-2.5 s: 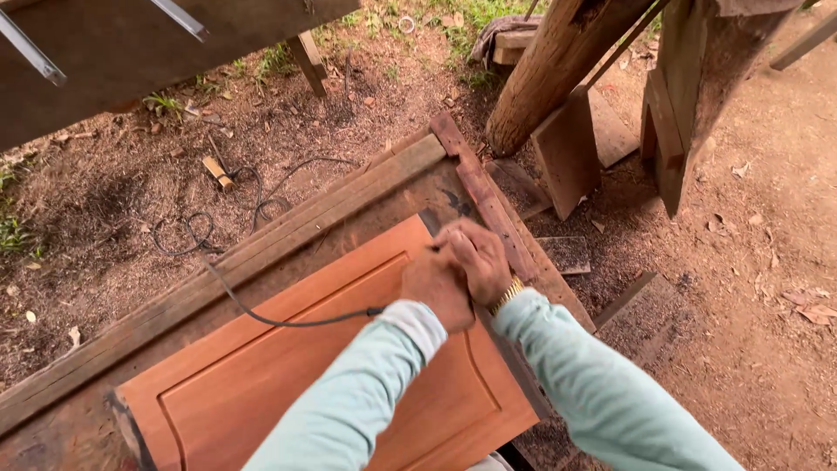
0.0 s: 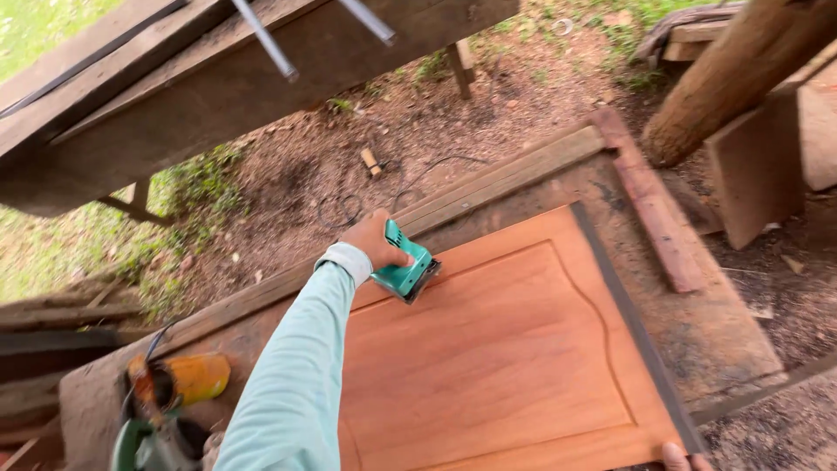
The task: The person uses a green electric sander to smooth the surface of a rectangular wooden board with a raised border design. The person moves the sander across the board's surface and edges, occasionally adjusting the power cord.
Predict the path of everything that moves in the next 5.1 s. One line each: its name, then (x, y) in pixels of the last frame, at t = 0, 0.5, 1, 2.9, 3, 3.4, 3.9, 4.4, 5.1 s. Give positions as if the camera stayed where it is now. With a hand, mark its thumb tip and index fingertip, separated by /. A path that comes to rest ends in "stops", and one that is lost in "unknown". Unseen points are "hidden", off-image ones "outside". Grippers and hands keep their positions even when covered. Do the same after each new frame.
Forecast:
green corded electric sander: (407, 266) (310, 300) (342, 285) (322, 285) (305, 292) (327, 306) (460, 258) (583, 201) (459, 243)
left hand: (412, 263)/(387, 225) (312, 298)/(293, 262) (344, 281)/(322, 250) (323, 277)/(300, 246) (309, 285)/(284, 253) (333, 313)/(303, 283) (469, 265)/(441, 230) (586, 213)/(561, 175) (484, 255)/(478, 232)

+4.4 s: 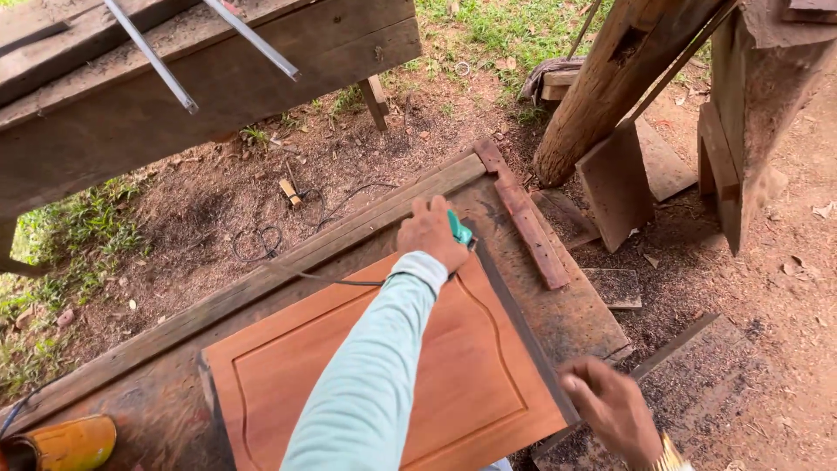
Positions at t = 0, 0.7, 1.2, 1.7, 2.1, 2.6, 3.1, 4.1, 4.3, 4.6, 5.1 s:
green corded electric sander: (458, 233) (347, 282) (188, 347) (137, 359) (194, 332) (294, 289) (420, 232) (252, 312) (194, 346) (108, 402) (123, 383)
left hand: (462, 244)/(437, 211) (372, 292)/(365, 269) (220, 347)/(213, 323) (170, 358)/(169, 339) (227, 340)/(226, 316) (316, 303)/(322, 285) (421, 253)/(423, 243) (264, 326)/(272, 314) (215, 359)/(224, 342) (142, 410)/(153, 379) (156, 396)/(172, 362)
right hand: (566, 376)/(564, 380) (313, 255)/(329, 264) (140, 323)/(172, 330) (92, 331)/(119, 332) (158, 295)/(184, 302) (283, 245)/(292, 256) (421, 197)/(418, 199) (233, 270)/(240, 279) (174, 307)/(185, 314) (84, 366)/(99, 370) (103, 348)/(118, 351)

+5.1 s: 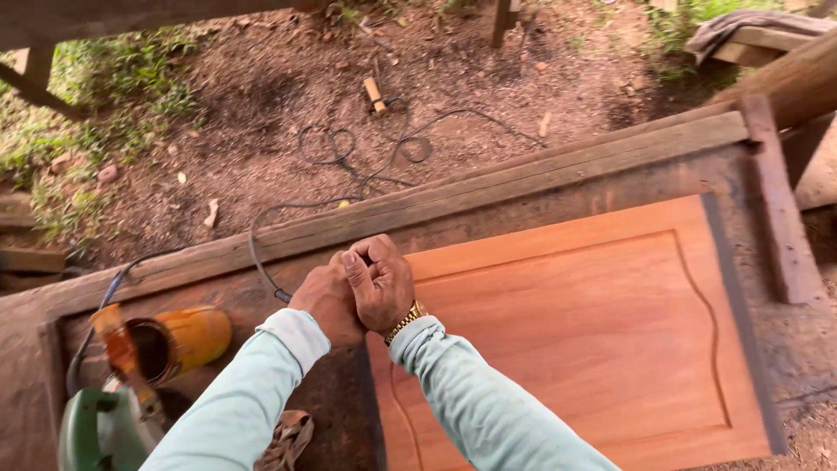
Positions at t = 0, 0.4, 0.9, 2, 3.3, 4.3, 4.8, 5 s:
green corded electric sander: (348, 293) (465, 265) (617, 259) (747, 228) (360, 299) (670, 256) (784, 233) (801, 232)
left hand: (368, 312)/(385, 280) (465, 287)/(487, 262) (577, 289)/(595, 260) (716, 248)/(742, 233) (361, 326)/(386, 289) (663, 276)/(681, 266) (761, 259)/(792, 219) (772, 257)/(815, 211)
right hand: (349, 252)/(353, 258) (486, 223)/(482, 229) (654, 228)/(650, 230) (812, 184)/(784, 193) (363, 263)/(368, 264) (712, 204)/(677, 222) outside/(792, 192) outside/(804, 191)

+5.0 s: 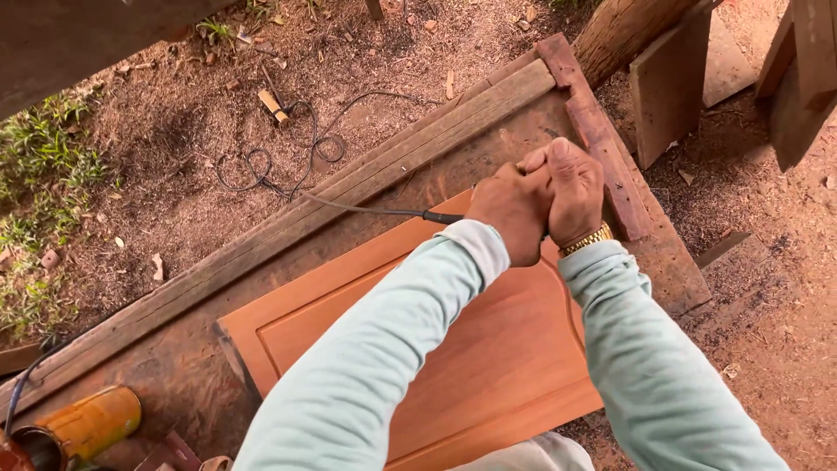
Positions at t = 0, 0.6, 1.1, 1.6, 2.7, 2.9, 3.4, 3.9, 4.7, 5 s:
green corded electric sander: (536, 209) (356, 294) (220, 378) (181, 409) (414, 319) (445, 301) (517, 251) (524, 251) (281, 353) (189, 395)
left hand: (527, 236)/(552, 181) (364, 310)/(373, 283) (247, 384)/(251, 358) (221, 415)/(215, 382) (416, 344)/(423, 307) (449, 325)/(452, 285) (520, 266)/(534, 235) (518, 274)/(525, 242) (298, 363)/(302, 332) (224, 398)/(226, 375)
right hand: (559, 147)/(529, 169) (345, 242)/(344, 257) (191, 342)/(209, 348) (143, 381)/(168, 380) (402, 289)/(410, 295) (444, 265)/(449, 274) (538, 196)/(524, 213) (543, 191)/(526, 212) (257, 311)/(268, 321) (153, 361)/(169, 369)

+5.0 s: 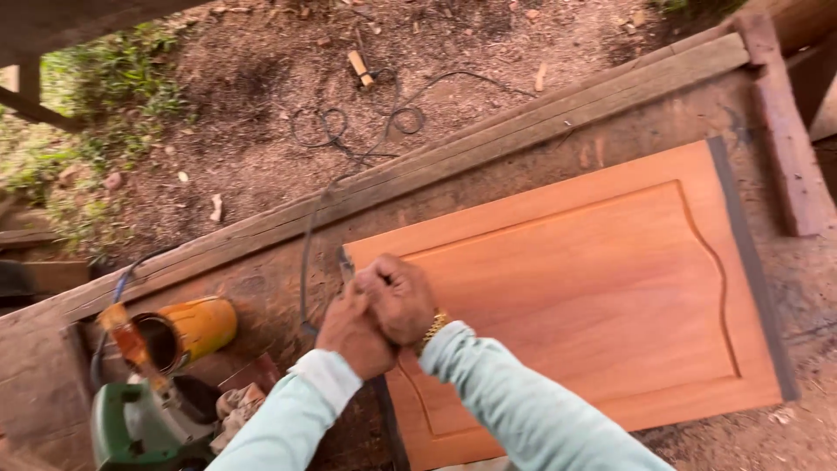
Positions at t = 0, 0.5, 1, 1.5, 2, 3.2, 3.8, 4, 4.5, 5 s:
green corded electric sander: (374, 318) (380, 319) (488, 302) (621, 292) (714, 254) (530, 303) (367, 330) (373, 319) (527, 277) (686, 232)
left hand: (396, 331)/(398, 309) (391, 343)/(397, 313) (480, 328)/(487, 301) (605, 316)/(618, 281) (696, 278)/(707, 245) (590, 331)/(590, 290) (408, 341)/(403, 306) (416, 336)/(410, 297) (561, 294)/(560, 255) (709, 257)/(719, 220)
right hand: (363, 274)/(367, 287) (366, 288)/(373, 293) (496, 268)/(498, 279) (655, 250)/(639, 263) (774, 201)/(743, 216) (549, 276)/(540, 251) (338, 324)/(352, 291) (348, 319)/(364, 285) (516, 261)/(520, 243) (696, 207)/(688, 195)

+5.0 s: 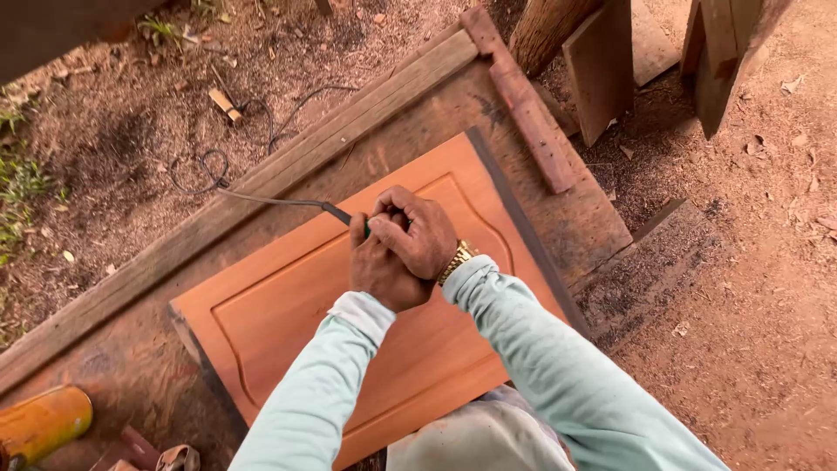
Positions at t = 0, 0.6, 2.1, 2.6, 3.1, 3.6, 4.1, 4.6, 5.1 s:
green corded electric sander: (390, 242) (485, 199) (162, 401) (170, 402) (269, 340) (381, 277) (499, 211) (495, 232) (410, 293)
left hand: (427, 257)/(421, 225) (524, 213)/(519, 178) (220, 388)/(200, 365) (226, 390)/(193, 360) (332, 340)/(311, 316) (439, 291)/(418, 263) (550, 234)/(531, 182) (568, 238)/(553, 202) (480, 297)/(465, 267)
right hand: (375, 224)/(380, 211) (482, 168)/(475, 170) (131, 389)/(138, 378) (111, 403)/(139, 380) (242, 326)/(261, 314) (375, 253)/(377, 252) (516, 171)/(501, 183) (533, 185)/(513, 194) (428, 263)/(422, 261)

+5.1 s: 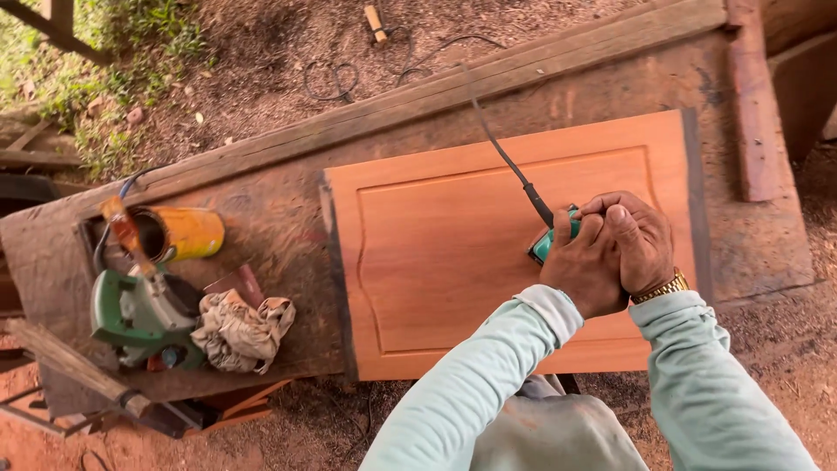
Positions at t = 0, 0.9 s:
green corded electric sander: (562, 238) (359, 274)
left hand: (626, 264)/(624, 231) (407, 287)/(390, 255)
right hand: (615, 208)/(589, 212) (353, 243)/(351, 249)

